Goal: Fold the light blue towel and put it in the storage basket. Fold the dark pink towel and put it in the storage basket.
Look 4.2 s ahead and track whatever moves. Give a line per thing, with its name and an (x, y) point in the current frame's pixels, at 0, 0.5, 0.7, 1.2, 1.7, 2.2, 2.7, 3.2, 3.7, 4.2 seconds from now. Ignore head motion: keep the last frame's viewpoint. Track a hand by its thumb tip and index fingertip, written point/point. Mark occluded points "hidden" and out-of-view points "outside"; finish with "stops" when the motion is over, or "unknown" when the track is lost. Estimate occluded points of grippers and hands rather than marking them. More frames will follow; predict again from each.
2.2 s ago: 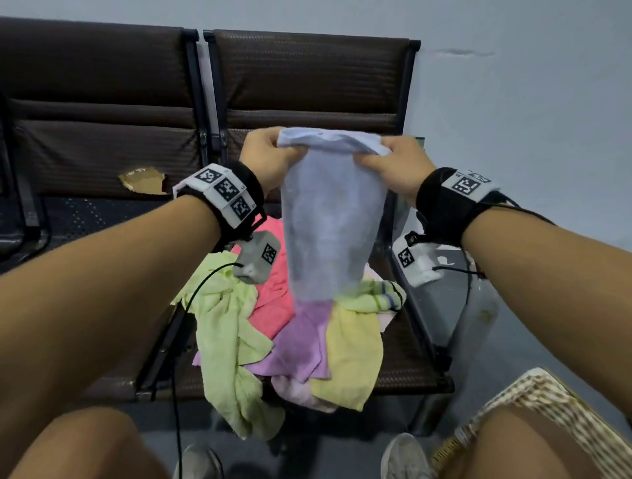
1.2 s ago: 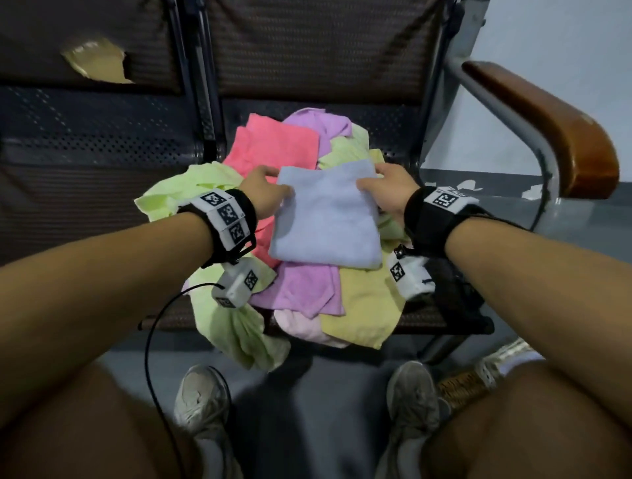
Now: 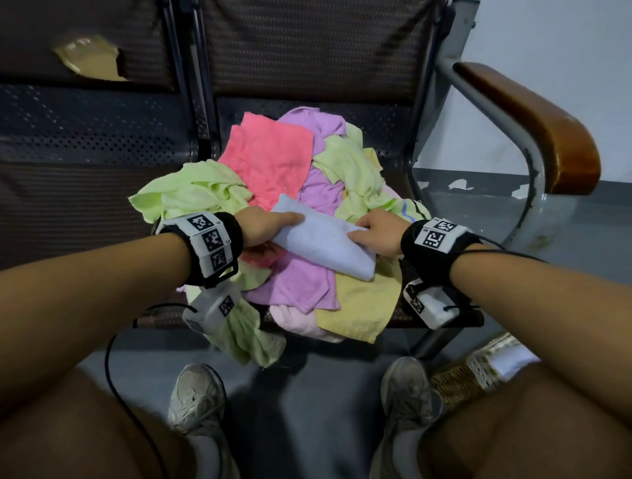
light blue towel: (324, 240) (440, 235) (587, 304) (570, 395) (543, 387) stops
dark pink towel: (269, 160) (269, 160) (269, 160) (269, 160) (269, 160) (269, 160) (269, 160) (269, 161) (303, 189) (304, 231)
left hand: (303, 215)/(277, 241) (439, 183)/(415, 165) (544, 294)/(534, 266) (550, 362)/(524, 345) (547, 363)/(526, 359) (488, 249)/(481, 258) (310, 248)/(302, 226) (278, 198)/(276, 206) (290, 176)/(289, 164) (309, 220)/(305, 178)
right hand: (351, 235)/(368, 245) (439, 210)/(435, 194) (575, 264)/(555, 251) (581, 388)/(569, 379) (551, 373)/(550, 380) (479, 258)/(467, 263) (332, 228)/(331, 221) (318, 208)/(310, 195) (341, 161)/(349, 163) (322, 181)/(337, 196)

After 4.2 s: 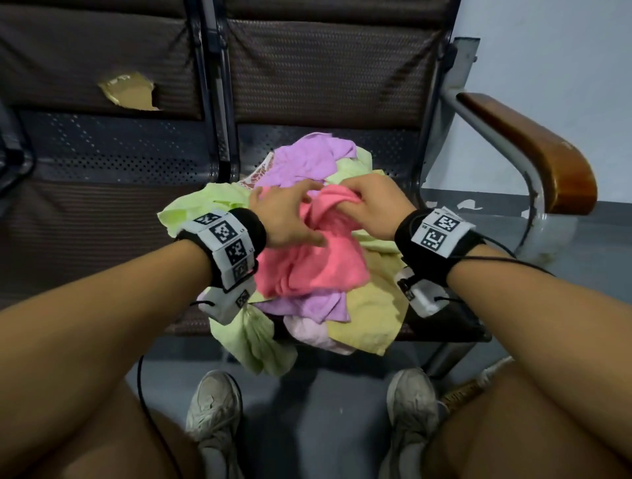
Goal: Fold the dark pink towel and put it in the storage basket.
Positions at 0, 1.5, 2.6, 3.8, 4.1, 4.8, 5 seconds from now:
dark pink towel: (316, 247) (330, 232) (332, 212) (323, 209) (332, 201) (340, 161) (343, 191)
left hand: (322, 235)/(318, 197) (339, 152)/(348, 150) (293, 169)/(291, 166) (227, 168)/(240, 158) (235, 155)/(252, 141) (215, 14)/(221, 53) (273, 25)/(285, 53)
right hand: (335, 200)/(348, 214) (326, 196)/(345, 212) (390, 170)/(382, 177) (423, 191)/(403, 187) (446, 161)/(426, 149) (464, 41)/(459, 74) (428, 67)/(418, 81)

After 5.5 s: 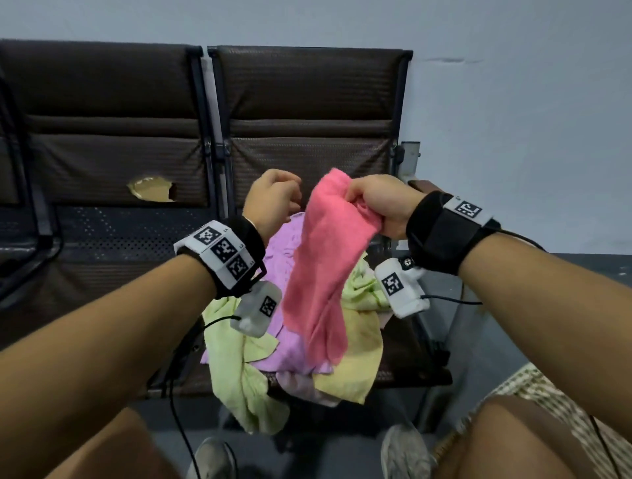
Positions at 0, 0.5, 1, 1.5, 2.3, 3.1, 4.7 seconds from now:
dark pink towel: (324, 262) (323, 251) (309, 281) (316, 302) (314, 308) (328, 298) outside
left hand: (298, 193)/(305, 191) (295, 177)/(296, 184) (271, 287)/(280, 278) (276, 286)/(282, 281) (287, 298)/(285, 303) (314, 282)/(304, 276) (556, 463)/(558, 474)
right hand: (350, 204)/(352, 198) (353, 198)/(358, 197) (339, 270)/(335, 277) (347, 280)/(344, 284) (340, 302)/(346, 314) (334, 300)/(340, 268) outside

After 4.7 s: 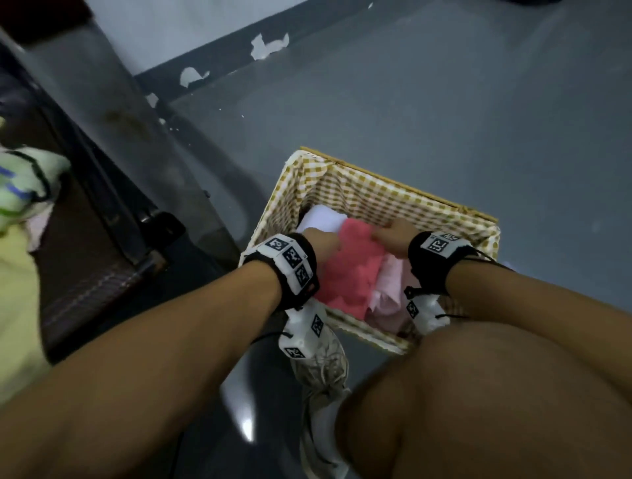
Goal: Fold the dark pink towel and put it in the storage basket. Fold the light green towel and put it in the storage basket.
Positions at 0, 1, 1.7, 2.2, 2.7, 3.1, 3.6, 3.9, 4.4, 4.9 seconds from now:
light green striped towel: (28, 183) outside outside outside outside outside outside outside outside outside
left hand: (336, 243)/(340, 251) outside outside outside outside outside outside outside outside outside
right hand: (370, 234)/(371, 242) outside outside outside outside outside outside outside outside outside

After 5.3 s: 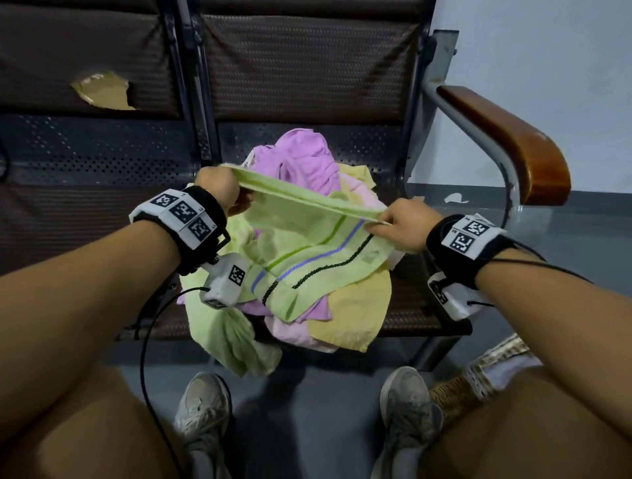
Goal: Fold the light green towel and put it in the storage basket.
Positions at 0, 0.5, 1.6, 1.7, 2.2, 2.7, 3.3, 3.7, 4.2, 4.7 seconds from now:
light green striped towel: (306, 242) (305, 240) (308, 162) (310, 153) (333, 170) (355, 185) (335, 140) (329, 257) (331, 240) (326, 230)
left hand: (225, 181)/(245, 180) (225, 181)/(245, 184) (201, 8)/(210, 53) outside/(204, 40) (363, 30)/(355, 87) (322, 70)/(332, 78) (293, 149)/(298, 136) (292, 262)/(296, 265) (303, 215)/(292, 200) (301, 248)/(304, 240)
right hand: (363, 225)/(388, 241) (378, 214)/(374, 215) (418, 28)/(424, 100) (420, 10)/(420, 84) (369, 57)/(359, 79) (370, 68)/(370, 85) (370, 129)/(380, 148) (363, 266)/(362, 269) (355, 206)/(359, 188) (353, 246)/(351, 247)

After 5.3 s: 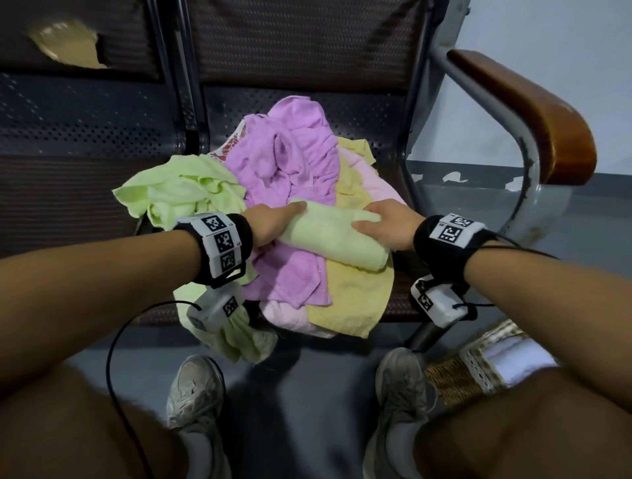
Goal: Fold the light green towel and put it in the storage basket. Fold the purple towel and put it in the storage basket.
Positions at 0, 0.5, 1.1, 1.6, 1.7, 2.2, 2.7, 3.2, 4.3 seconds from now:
light green striped towel: (333, 235) (359, 222) outside outside outside outside outside hidden hidden
purple towel: (291, 257) (291, 257) (291, 257) (291, 257) (291, 257) (291, 257) (291, 257) (291, 257) (312, 166)
left hand: (306, 202)/(285, 233) (355, 167)/(339, 160) (604, 360)/(601, 343) unknown
right hand: (352, 223)/(357, 225) (349, 198)/(347, 191) outside outside (628, 466)/(619, 468) outside (500, 262)/(494, 269) (339, 226)/(337, 228) (340, 154)/(326, 149)

